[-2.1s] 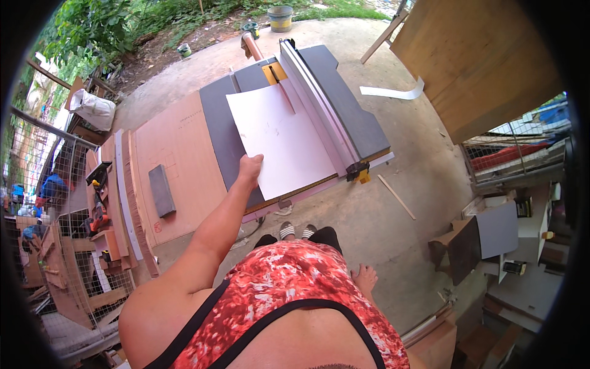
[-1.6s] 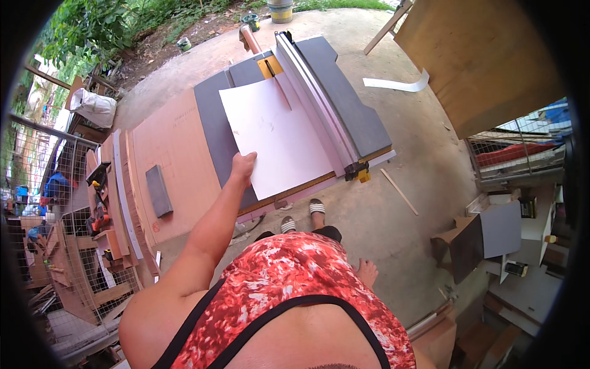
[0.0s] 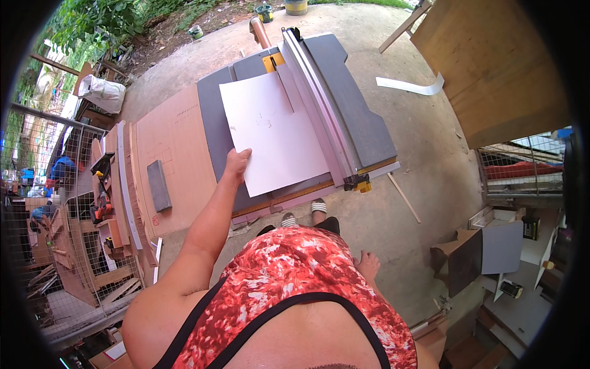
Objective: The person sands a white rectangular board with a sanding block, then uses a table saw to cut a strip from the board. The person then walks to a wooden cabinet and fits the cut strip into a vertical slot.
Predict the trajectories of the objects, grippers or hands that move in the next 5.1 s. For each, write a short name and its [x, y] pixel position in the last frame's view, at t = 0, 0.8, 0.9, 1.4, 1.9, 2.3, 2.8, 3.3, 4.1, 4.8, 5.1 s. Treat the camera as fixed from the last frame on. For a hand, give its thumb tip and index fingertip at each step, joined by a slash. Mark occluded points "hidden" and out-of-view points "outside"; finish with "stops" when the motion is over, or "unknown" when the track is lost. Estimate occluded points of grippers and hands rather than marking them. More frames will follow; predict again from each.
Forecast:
white rectangular board: [271, 135] [270, 131] [270, 131] [270, 129] [268, 126] [268, 125] [268, 122] [267, 120] [265, 116] [265, 112] [264, 111]
left hand: [250, 149]/[251, 147] [250, 144]/[249, 143] [250, 144]/[249, 142] [249, 142]/[250, 140] [248, 140]/[249, 138] [248, 138]/[248, 136] [247, 135]/[247, 133] [246, 133]/[247, 132] [245, 129]/[246, 127] [244, 125]/[244, 124] [243, 124]/[244, 122]

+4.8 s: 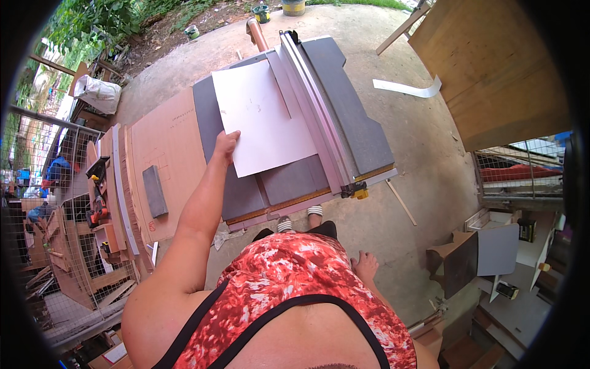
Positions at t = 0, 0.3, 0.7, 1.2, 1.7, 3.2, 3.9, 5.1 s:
white rectangular board: [261, 117] [260, 116] [259, 114] [258, 112] [258, 108] [254, 101] [253, 98] [251, 92]
left hand: [239, 131]/[240, 129] [239, 129]/[240, 127] [238, 127]/[239, 125] [238, 125]/[238, 123] [239, 122]/[239, 121] [234, 111]/[235, 111] [234, 108]/[235, 107] [232, 102]/[233, 102]
right hand: [352, 260]/[361, 252] [352, 260]/[362, 252] [353, 260]/[362, 251] [355, 255]/[361, 250] [368, 221]/[371, 219] [372, 209]/[375, 206] [368, 220]/[371, 217] [366, 226]/[369, 223]

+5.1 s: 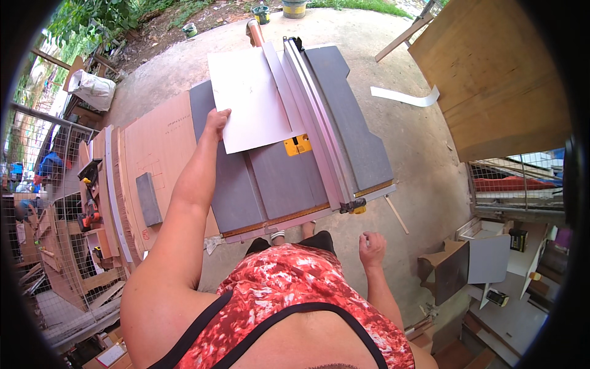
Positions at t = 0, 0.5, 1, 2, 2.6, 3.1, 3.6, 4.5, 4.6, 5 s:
white rectangular board: [250, 98] [247, 95] [247, 90] [215, 133] [211, 123] [208, 145] [216, 143] stops
left hand: [230, 108]/[231, 108] [229, 105]/[230, 104] [229, 97]/[229, 97] [201, 139]/[193, 130] [187, 125]/[187, 123] [203, 149]/[196, 141] [210, 93]/[204, 93] [265, 53]/[263, 56] stops
right hand: [362, 238]/[364, 235] [362, 239]/[364, 237] [362, 241]/[365, 238] [289, 255]/[290, 245] [236, 214]/[251, 203] [264, 231]/[275, 223] [308, 318]/[314, 316] [324, 313]/[327, 311] [323, 308]/[325, 307] [323, 307]/[327, 305]

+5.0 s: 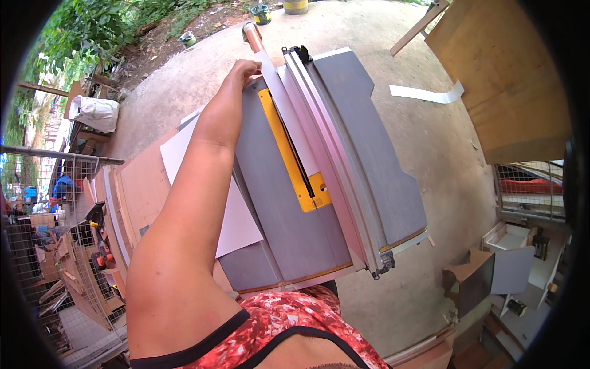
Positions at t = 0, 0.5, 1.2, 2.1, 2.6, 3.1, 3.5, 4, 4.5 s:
narrow white strip: [288, 110] [278, 85] outside outside outside outside outside outside outside
left hand: [263, 62]/[265, 66] [253, 37]/[259, 41] outside outside outside outside outside outside outside
right hand: [343, 328]/[347, 325] [343, 324]/[346, 321] [367, 270]/[370, 268] [272, 336]/[259, 329] [238, 367]/[242, 363] outside outside outside outside

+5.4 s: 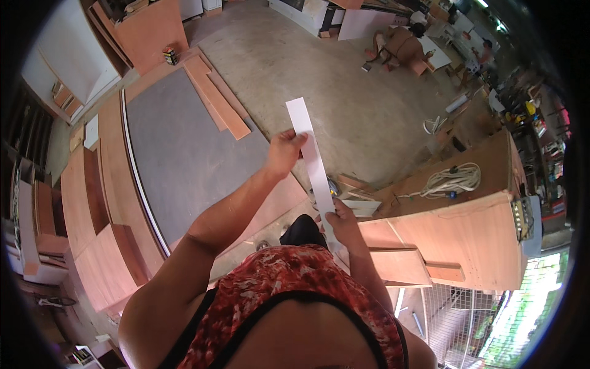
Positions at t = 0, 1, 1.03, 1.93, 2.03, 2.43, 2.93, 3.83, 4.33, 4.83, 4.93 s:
narrow white strip: [315, 171] [376, 78] [377, 76] [431, 93] [436, 88] [451, 88] [462, 91] [470, 74] [471, 70] [473, 62] [472, 61]
left hand: [304, 133]/[311, 136] [373, 54]/[378, 65] [377, 57]/[382, 66] [420, 27]/[425, 33] [426, 30]/[430, 34] [450, 34]/[449, 35] [468, 44]/[468, 47] [475, 59]/[475, 59] [467, 47]/[467, 47] stops
right hand: [327, 213]/[321, 202] [375, 101]/[370, 100] [375, 98]/[370, 98] [425, 100]/[426, 101] [432, 95]/[434, 96] [446, 91]/[448, 94] [455, 91]/[457, 94] [469, 78]/[470, 79] [470, 72]/[471, 74] [471, 64]/[472, 65] [471, 63]/[472, 64]

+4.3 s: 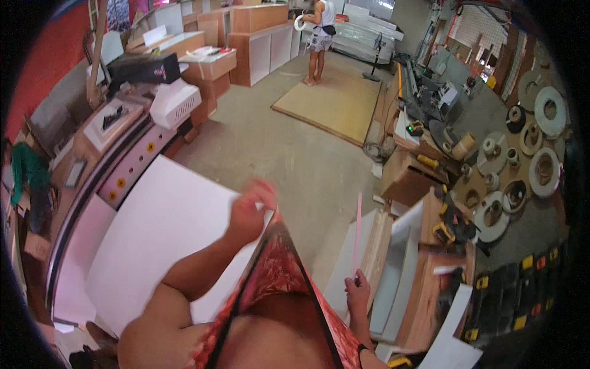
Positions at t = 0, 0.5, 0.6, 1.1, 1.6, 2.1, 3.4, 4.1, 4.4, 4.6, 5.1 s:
narrow white strip: [358, 244] [367, 138] [363, 130] [343, 86] [315, 55] [318, 48] [362, 42] [348, 38] [336, 32] [327, 29] [305, 21]
left hand: [259, 210]/[260, 211] [287, 103]/[286, 99] [305, 107]/[305, 103] [346, 86]/[348, 86] [316, 51]/[312, 52] [321, 45]/[321, 45] [341, 13]/[349, 15] [338, 20]/[341, 24] [334, 33]/[334, 37] [327, 39]/[326, 43] [308, 28]/[307, 29]
right hand: [344, 281]/[353, 271] [362, 163]/[366, 159] [362, 152]/[366, 147] [347, 103]/[349, 99] [335, 67]/[334, 65] [325, 56]/[325, 53] [359, 46]/[360, 47] [348, 42]/[348, 42] [338, 36]/[338, 35] [330, 33]/[329, 33] [309, 26]/[308, 24]

